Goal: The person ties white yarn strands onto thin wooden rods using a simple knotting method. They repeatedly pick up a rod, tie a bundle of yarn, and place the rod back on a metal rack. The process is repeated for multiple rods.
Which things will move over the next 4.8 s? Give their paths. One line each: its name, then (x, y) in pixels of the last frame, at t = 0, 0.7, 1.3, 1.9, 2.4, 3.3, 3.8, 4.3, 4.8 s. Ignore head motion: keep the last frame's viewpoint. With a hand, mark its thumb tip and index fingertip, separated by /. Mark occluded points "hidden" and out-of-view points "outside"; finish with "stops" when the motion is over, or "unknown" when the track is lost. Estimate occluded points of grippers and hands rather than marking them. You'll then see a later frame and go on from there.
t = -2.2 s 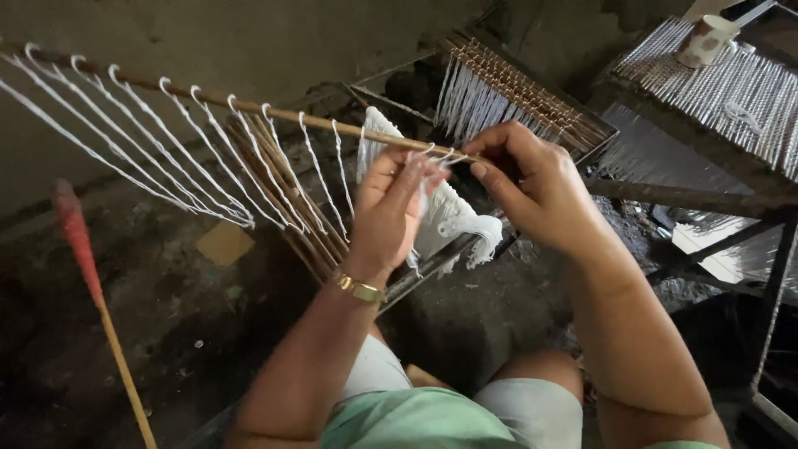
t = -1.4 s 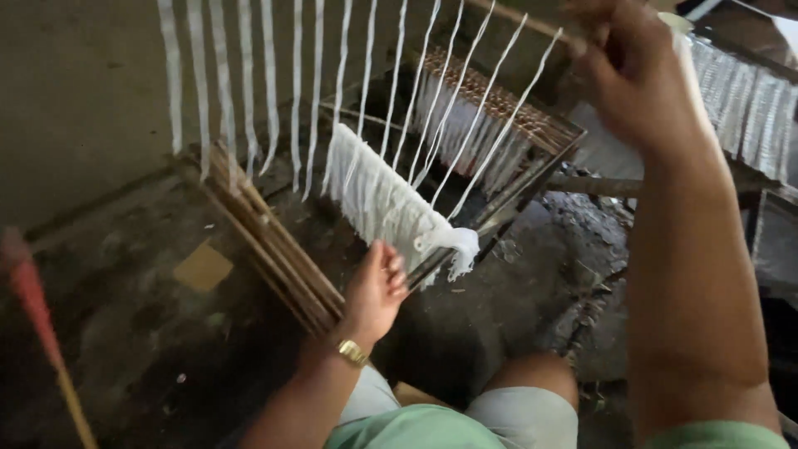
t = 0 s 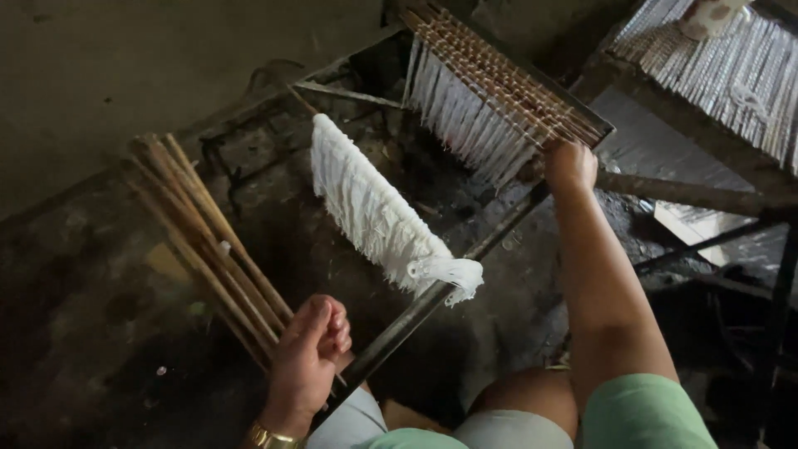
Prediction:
thin wooden rod: hidden hidden hidden hidden (227, 262) outside outside outside outside
small bundle of white yarn: (456, 273) (456, 273) (442, 264) (421, 318) (312, 396) (324, 408) (343, 382) (366, 388) (380, 409)
left hand: (328, 304)/(333, 323) (321, 301)/(332, 317) (326, 299)/(328, 314) (395, 264)/(417, 264) (298, 369)/(310, 347) (293, 376)/(317, 363) (328, 383)/(337, 356) (376, 408)/(354, 368) (392, 427)/(378, 407)
right hand: (551, 156)/(542, 149) (569, 152)/(561, 139) (444, 273)/(442, 249) (418, 346)/(426, 318) (307, 342)/(292, 318) (407, 436)/(443, 432) (399, 424)/(429, 422) (442, 393)/(468, 381) (452, 416)/(475, 402)

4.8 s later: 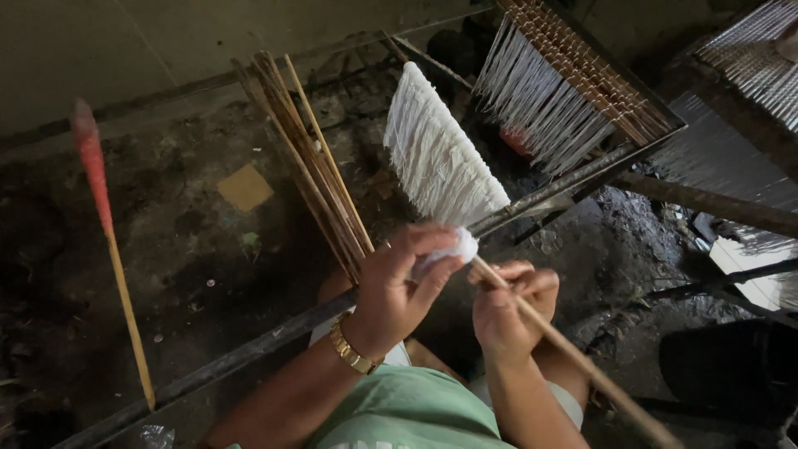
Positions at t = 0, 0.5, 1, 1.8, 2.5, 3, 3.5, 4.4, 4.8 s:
thin wooden rod: (567, 349) (550, 316) (523, 214) (433, 109) (563, 180) (515, 162) (508, 142) (480, 120) (481, 134)
small bundle of white yarn: (451, 252) (461, 264) (377, 205) (504, 213) (556, 239) (559, 238) (577, 242) (566, 233) (556, 242)
left hand: (462, 260)/(455, 240) (461, 244)/(460, 232) (297, 128)/(307, 129) (492, 170)/(497, 175) (433, 119)/(452, 126) (564, 202)/(542, 225) (519, 172)/(534, 179) (556, 188)/(568, 209) (497, 161)/(516, 168)
right hand: (501, 294)/(522, 294) (508, 293)/(528, 286) (702, 272)/(701, 274) (603, 234)/(593, 219) (618, 205)/(608, 195) (631, 193)/(620, 192) (605, 199)/(611, 191) (606, 174)/(601, 179) (582, 190)/(599, 194)

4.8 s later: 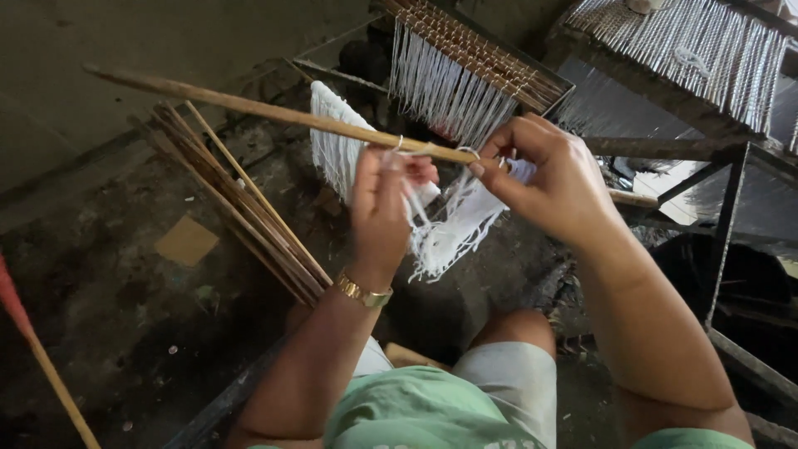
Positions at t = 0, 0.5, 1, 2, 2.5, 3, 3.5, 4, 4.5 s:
thin wooden rod: (374, 137) (373, 120) (401, 117) (439, 130) (454, 118) (435, 111) (411, 101) (345, 89) (316, 85)
small bundle of white yarn: (466, 218) (472, 185) (478, 202) (464, 197) (501, 184) (485, 183) (466, 182) stops
left hand: (397, 158)/(416, 160) (461, 178)/(462, 177) (422, 149)/(426, 151) (253, 118)/(262, 112) (275, 115)/(284, 114) (318, 172)/(337, 175) (426, 112)/(443, 112) (440, 135)/(450, 136) (457, 144)/(459, 148)
right hand: (474, 167)/(490, 166) (503, 138)/(479, 135) (495, 152)/(485, 130) (498, 155)/(497, 141) (533, 141)/(533, 129) unknown

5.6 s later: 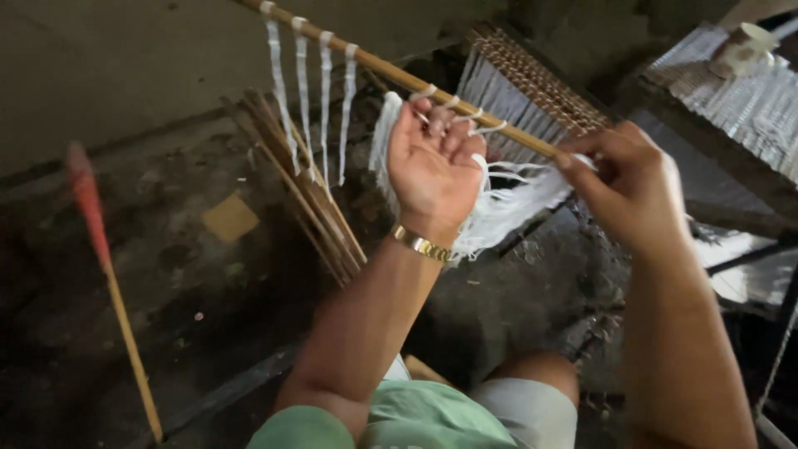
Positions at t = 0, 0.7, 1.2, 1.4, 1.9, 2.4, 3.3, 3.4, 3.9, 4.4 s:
thin wooden rod: (430, 91) (566, 45) (443, 102) (376, 79) (366, 75) (364, 77) (310, 96) (299, 108) (305, 180) (295, 153)
small bundle of white yarn: (521, 202) (579, 170) (548, 197) (520, 218) (538, 208) (536, 219) (493, 246) (486, 258) (459, 337) (479, 326)
left hand: (413, 106)/(426, 114) (383, 166)/(402, 190) (547, 145)/(563, 135) (492, 127)/(511, 127) (531, 180)/(544, 173) (513, 172)/(522, 176) (472, 184)/(486, 184) (498, 213)/(501, 208) (397, 232)/(419, 241) (452, 245)/(456, 232)
right hand: (559, 160)/(562, 152) (674, 85)/(684, 81) (609, 170)/(592, 152) (594, 171)/(587, 162) (587, 171)/(569, 156) (554, 172)/(568, 177) (538, 184)/(534, 191) (534, 192)/(527, 200) (508, 285)/(507, 268) (528, 283)/(518, 255)

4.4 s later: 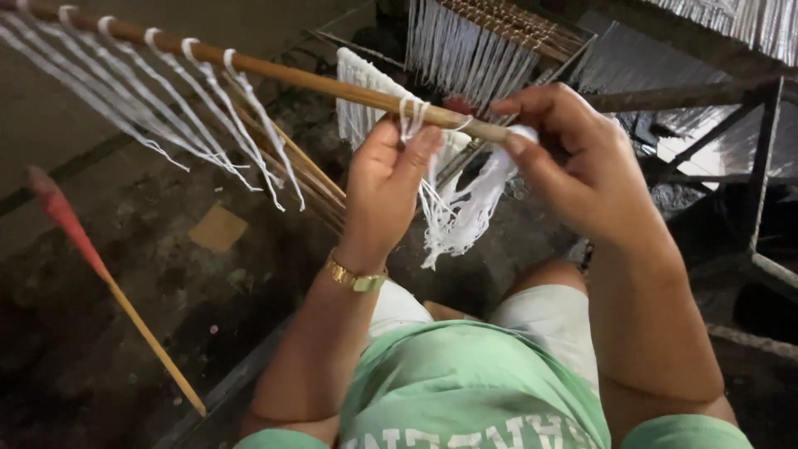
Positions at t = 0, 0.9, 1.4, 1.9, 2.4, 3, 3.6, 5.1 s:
thin wooden rod: (256, 67) (282, 72) (337, 70) outside (373, 26) (320, 48) (320, 49) (187, 77)
small bundle of white yarn: (478, 200) (470, 201) (486, 159) (562, 111) (519, 147) (480, 155) (470, 165) (577, 147)
left hand: (434, 134)/(435, 124) (394, 127)/(417, 146) (313, 93)/(327, 94) (349, 155)/(363, 161) (406, 76)/(412, 26) (468, 111)/(473, 106) (451, 107)/(457, 111) (270, 85)/(287, 78)
right hand: (513, 139)/(498, 119) (487, 133)/(482, 120) (511, 118)/(510, 107) outside (552, 64)/(549, 55) (506, 72)/(500, 66) (492, 85)/(488, 80) (641, 88)/(626, 78)

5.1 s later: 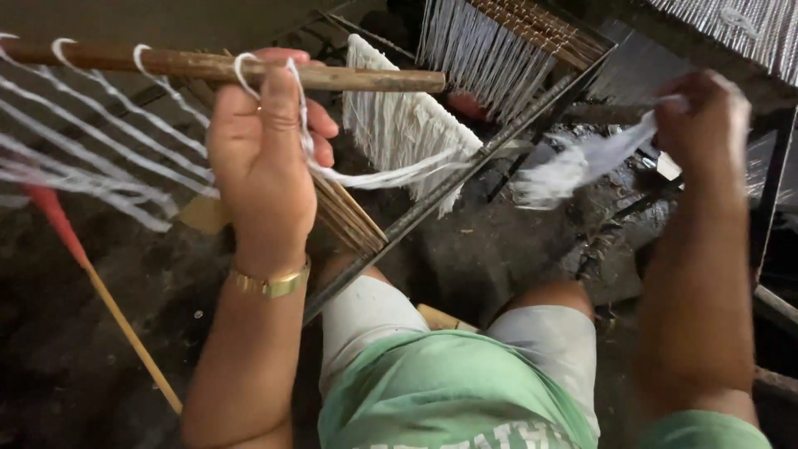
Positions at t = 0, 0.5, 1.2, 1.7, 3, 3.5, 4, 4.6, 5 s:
thin wooden rod: (187, 65) (195, 71) (206, 10) (192, 33) outside (497, 22) (503, 23) (534, 34) hidden
small bundle of white yarn: (589, 160) (476, 181) (482, 156) stops
left hand: (283, 81)/(301, 73) (352, 107)/(364, 97) (428, 123)/(430, 127) (412, 114)/(423, 132) (291, 173)/(301, 178) (295, 175)/(307, 181) (279, 201)/(285, 208) (277, 202)/(281, 205) (304, 178)/(312, 180)
right hand: (665, 107)/(650, 95) (447, 119)/(448, 104) (449, 97)/(463, 85) (496, 117)/(462, 81) outside (558, 68)/(552, 54) (553, 80)/(563, 65) (559, 65)/(566, 59) (490, 154)/(501, 137)

